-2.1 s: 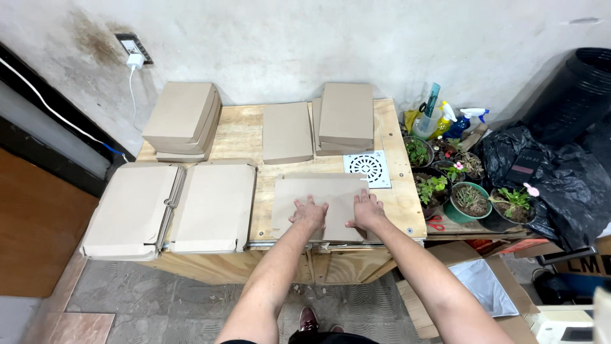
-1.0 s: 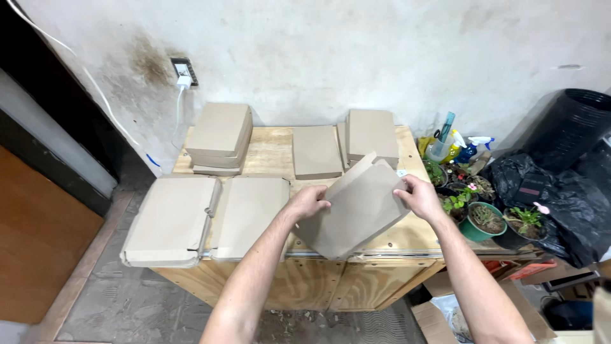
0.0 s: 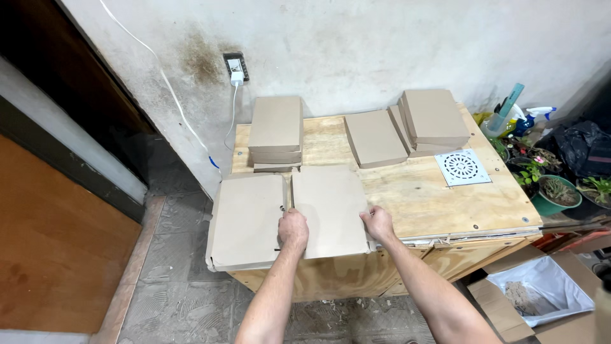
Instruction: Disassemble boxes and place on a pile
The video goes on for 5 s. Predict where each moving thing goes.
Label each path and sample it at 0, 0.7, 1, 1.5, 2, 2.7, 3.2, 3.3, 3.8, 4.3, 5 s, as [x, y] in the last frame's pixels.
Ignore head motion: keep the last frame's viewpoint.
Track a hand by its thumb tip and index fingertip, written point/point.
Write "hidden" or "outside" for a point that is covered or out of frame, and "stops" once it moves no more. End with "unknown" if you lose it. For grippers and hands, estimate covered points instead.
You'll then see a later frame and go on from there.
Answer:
flattened brown cardboard box: [329, 210] [322, 213] [321, 211] [321, 212] [318, 210] [297, 214] stops
shallow brown cardboard box: [434, 116] [434, 116] [434, 116] [434, 116] [434, 116] [434, 116] [434, 116] [434, 116] [434, 116] [434, 116] [435, 129]
left hand: [304, 218]/[295, 216] [292, 214]/[290, 218] [296, 210]/[290, 206] [301, 217]/[301, 207] [323, 221]/[326, 204] [333, 226]/[326, 202] [347, 189]/[329, 203] [351, 187]/[332, 202] [433, 175]/[419, 168] [432, 139]/[415, 135] [418, 151]/[406, 153]
right hand: [361, 212]/[367, 213] [352, 212]/[358, 214] [346, 210]/[358, 211] [344, 214]/[360, 208] [345, 214]/[347, 203] [377, 222]/[371, 221] [436, 211]/[429, 210] [444, 203]/[437, 202] [471, 171]/[467, 167] [474, 142]/[482, 132] [466, 143]/[466, 146]

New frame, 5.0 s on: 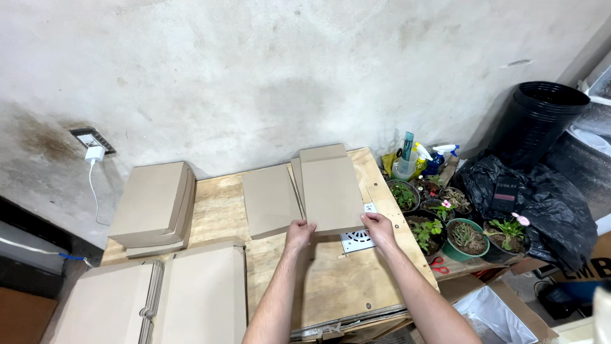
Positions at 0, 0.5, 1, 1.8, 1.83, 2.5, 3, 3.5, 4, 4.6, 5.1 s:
shallow brown cardboard box: [332, 195] [340, 210] [360, 233] [353, 230] [353, 230] [379, 224] [337, 226] [318, 270] [316, 305] [309, 324] [310, 323]
shallow brown cardboard box: [323, 153] [323, 153] [323, 153] [323, 153] [323, 153] [307, 181] [317, 183] stops
left hand: [315, 224]/[306, 223] [330, 252]/[317, 247] [347, 280]/[329, 270] [304, 258]/[304, 260] [304, 258]/[303, 259] [282, 214]/[274, 209] [293, 225]/[305, 223] [273, 267]/[258, 250] [280, 292]/[277, 276] [316, 296]/[323, 276] [318, 300]/[329, 276]
right hand: [360, 215]/[366, 214] [371, 241]/[375, 231] [389, 270]/[390, 257] [375, 276]/[372, 266] [374, 275]/[372, 265] [398, 268]/[394, 259] [376, 263]/[379, 246] [366, 277]/[365, 265] [357, 300]/[360, 291] [350, 290]/[348, 280] [341, 284]/[333, 270]

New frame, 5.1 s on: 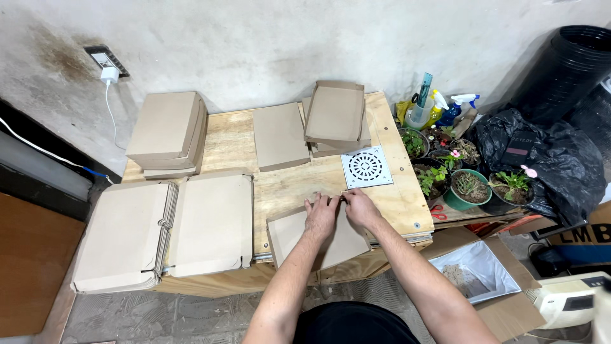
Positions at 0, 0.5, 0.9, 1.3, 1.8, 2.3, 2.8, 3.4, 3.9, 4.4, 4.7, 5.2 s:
shallow brown cardboard box: [318, 235] [321, 239] [324, 230] [331, 229] [336, 252] [336, 253] [330, 247] [324, 251] [329, 254] [327, 247] [329, 228] [346, 238]
left hand: [327, 216]/[338, 197] [328, 215]/[335, 200] [304, 210]/[305, 203] [294, 199]/[296, 195] [318, 214]/[336, 199] [321, 218]/[339, 204] [306, 200]/[311, 186] [328, 207]/[325, 205] [333, 214]/[340, 207] [331, 215]/[340, 209] [314, 205]/[318, 195] [306, 204]/[311, 196]
right hand: [348, 206]/[342, 195] [354, 205]/[349, 190] [347, 202]/[350, 203] [349, 210]/[354, 212] [351, 209]/[346, 199] [349, 208]/[342, 201] [360, 204]/[364, 205] [359, 203]/[358, 195] [351, 210]/[341, 201] [350, 209]/[344, 206] [366, 205]/[364, 195] [359, 208]/[362, 196]

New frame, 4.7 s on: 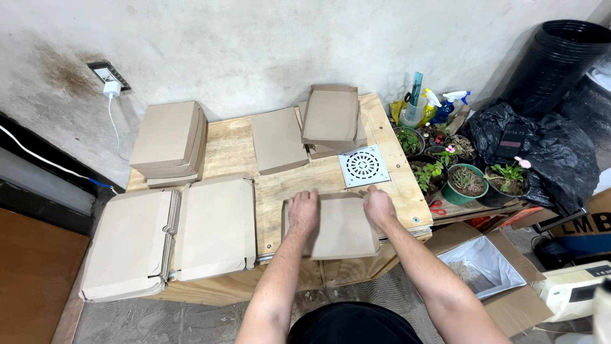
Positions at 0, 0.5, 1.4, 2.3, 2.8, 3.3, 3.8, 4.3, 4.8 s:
shallow brown cardboard box: [331, 226] [348, 234] [355, 246] [328, 170] [330, 201] [331, 211] stops
left hand: [315, 203]/[318, 193] [308, 203]/[312, 195] [321, 211]/[329, 202] [286, 183]/[288, 167] [289, 231]/[300, 226] [306, 224]/[304, 223] [302, 226]/[324, 199] [319, 232]/[323, 188] [326, 232]/[320, 192]
right hand: [366, 201]/[364, 192] [360, 204]/[362, 193] [351, 206]/[345, 193] [388, 168]/[373, 156] [386, 218]/[371, 213] [363, 228]/[368, 221] [361, 226]/[335, 193] [357, 225]/[347, 185] [366, 192]/[372, 182]

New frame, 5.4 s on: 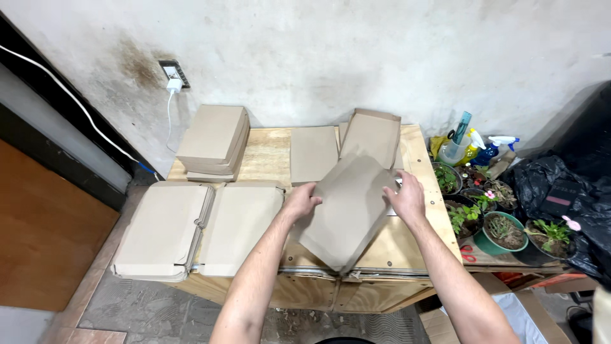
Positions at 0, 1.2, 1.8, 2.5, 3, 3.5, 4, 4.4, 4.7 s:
shallow brown cardboard box: [347, 212] [242, 225] stops
shallow brown cardboard box: [370, 139] [370, 139] [370, 139] [370, 139] [370, 139] [367, 144] [361, 153] [349, 177] [354, 213]
left hand: [321, 202]/[318, 195] [213, 228]/[204, 227] [215, 233]/[211, 219] [258, 223]/[261, 225] [322, 208]/[320, 200] [344, 199]/[340, 195] [334, 186]/[324, 186] [314, 177]/[301, 164] [309, 186]/[310, 177]
right hand: [383, 190]/[390, 174] [272, 226]/[283, 226] [254, 236]/[275, 224] [291, 226]/[294, 226] [345, 202]/[346, 200] [379, 173]/[387, 167] [360, 193]/[362, 189] [347, 205]/[345, 204] [341, 186]/[339, 181]

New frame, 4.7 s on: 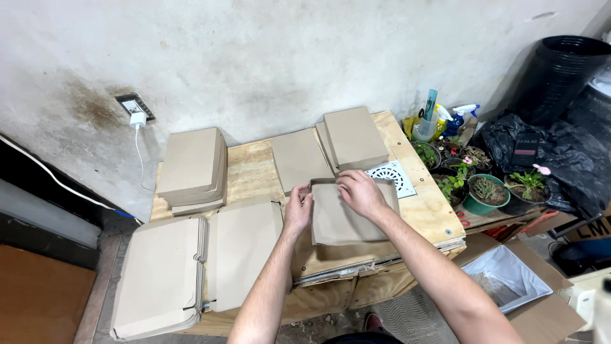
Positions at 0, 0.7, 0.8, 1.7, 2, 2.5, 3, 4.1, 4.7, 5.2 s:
shallow brown cardboard box: [354, 210] [370, 241] [376, 242] [381, 241] [352, 225] [354, 238] [364, 255] [361, 214] [386, 242] [387, 247]
left hand: [309, 194]/[307, 185] [329, 201]/[331, 195] [335, 198]/[338, 191] [346, 197]/[342, 194] [321, 198]/[315, 194] [330, 200]/[329, 191] [348, 210]/[351, 200] [315, 203]/[315, 205] [350, 207]/[346, 205] [349, 216]/[352, 210]
right hand: [341, 187]/[338, 182] [333, 188]/[333, 187] [336, 185]/[338, 184] [351, 190]/[348, 188] [368, 171]/[367, 170] [372, 187]/[372, 187] [354, 192]/[352, 193] [377, 172]/[376, 171] [352, 198]/[355, 206] [349, 203]/[355, 211]

